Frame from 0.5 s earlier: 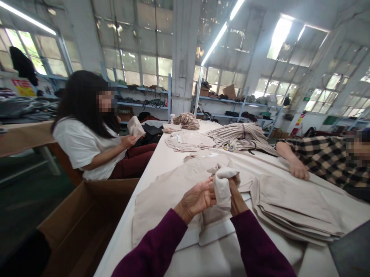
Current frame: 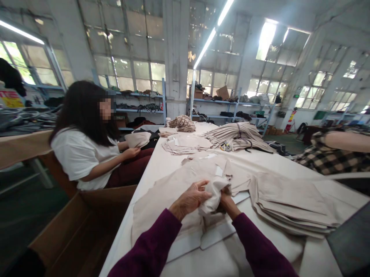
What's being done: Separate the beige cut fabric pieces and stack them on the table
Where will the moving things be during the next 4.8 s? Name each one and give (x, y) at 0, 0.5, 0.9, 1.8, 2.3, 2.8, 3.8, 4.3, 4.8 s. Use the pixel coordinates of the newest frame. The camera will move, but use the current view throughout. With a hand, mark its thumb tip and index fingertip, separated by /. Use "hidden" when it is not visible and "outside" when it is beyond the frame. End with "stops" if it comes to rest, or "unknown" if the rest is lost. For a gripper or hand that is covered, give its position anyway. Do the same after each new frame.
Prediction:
beige fabric pouch with white edge strip: (215, 194) (210, 194) (213, 190) (184, 181) (197, 176) (189, 176) (211, 175) (206, 182) (289, 194)
left hand: (214, 197)/(216, 185) (205, 191)/(211, 182) (205, 184)/(200, 187) (173, 164)/(171, 172) (195, 176)/(190, 179) (178, 169)/(178, 176) (188, 178)/(191, 178) (178, 177)/(179, 177) (189, 187)/(190, 188)

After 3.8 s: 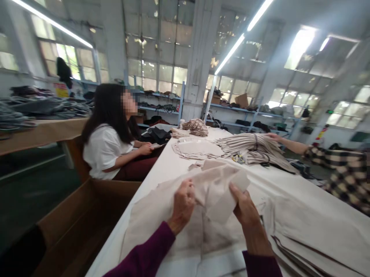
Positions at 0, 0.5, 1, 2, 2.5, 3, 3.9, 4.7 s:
beige fabric pouch with white edge strip: (219, 189) (211, 195) (319, 233) (329, 239) stops
beige fabric pouch with white edge strip: (223, 231) (223, 231) (223, 231) (221, 222) (220, 218) (219, 193) (187, 159) (199, 164)
left hand: (192, 188)/(196, 188) (181, 184)/(183, 183) (191, 197)/(193, 198) (191, 199)/(195, 204) outside/(242, 242) (224, 193)/(227, 201) (199, 168)/(200, 167) (193, 169)/(195, 170)
right hand: (226, 184)/(221, 188) (246, 180)/(247, 184) (338, 249)/(334, 254) unknown

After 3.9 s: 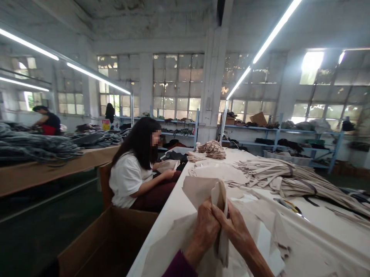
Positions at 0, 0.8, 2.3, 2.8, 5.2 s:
beige fabric pouch with white edge strip: (209, 202) (224, 205) (210, 209) (232, 199) (271, 224)
left hand: (223, 208)/(224, 208) (215, 208)/(217, 210) unknown
right hand: (214, 207)/(215, 207) (229, 218)/(229, 220) (226, 205)/(217, 205) (241, 195)/(234, 194) (248, 218)/(249, 210)

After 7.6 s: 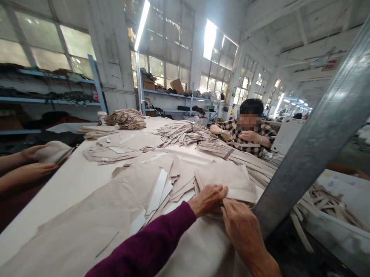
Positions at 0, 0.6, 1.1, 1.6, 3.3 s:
beige fabric pouch with white edge strip: (227, 181) (216, 181) (219, 173) (215, 179) (175, 181)
right hand: (228, 205)/(223, 197) (221, 195)/(218, 190) (234, 178)/(233, 178) (223, 186)/(219, 172) (208, 185)/(202, 185)

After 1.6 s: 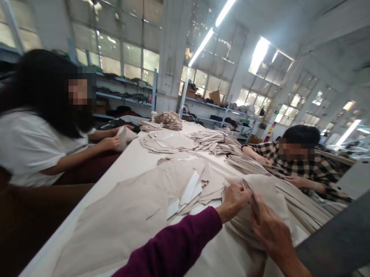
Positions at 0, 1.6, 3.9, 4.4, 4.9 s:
beige fabric pouch with white edge strip: (260, 196) (233, 186) (226, 196) stops
beige fabric pouch with white edge strip: (116, 223) (116, 223) (116, 223) (116, 223) (125, 200)
left hand: (251, 194)/(250, 201) (146, 192)/(153, 194) (145, 189)/(149, 190) (138, 185)/(141, 185) (102, 186)/(103, 187)
right hand: (258, 209)/(255, 193) (241, 202)/(234, 199) (230, 192)/(231, 191) outside/(112, 267) (149, 194)/(148, 202)

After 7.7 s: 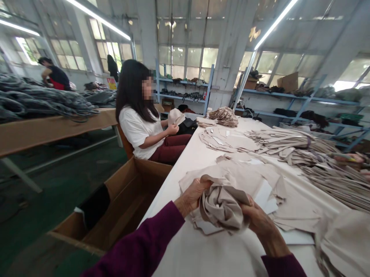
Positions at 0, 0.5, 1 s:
beige fabric pouch with white edge strip: (220, 204) (216, 201) (218, 193)
left hand: (216, 182)/(218, 184) (238, 227)/(244, 245) (236, 222)/(236, 215)
right hand: (234, 210)/(225, 193) (242, 194)/(230, 187) (247, 188)/(245, 184)

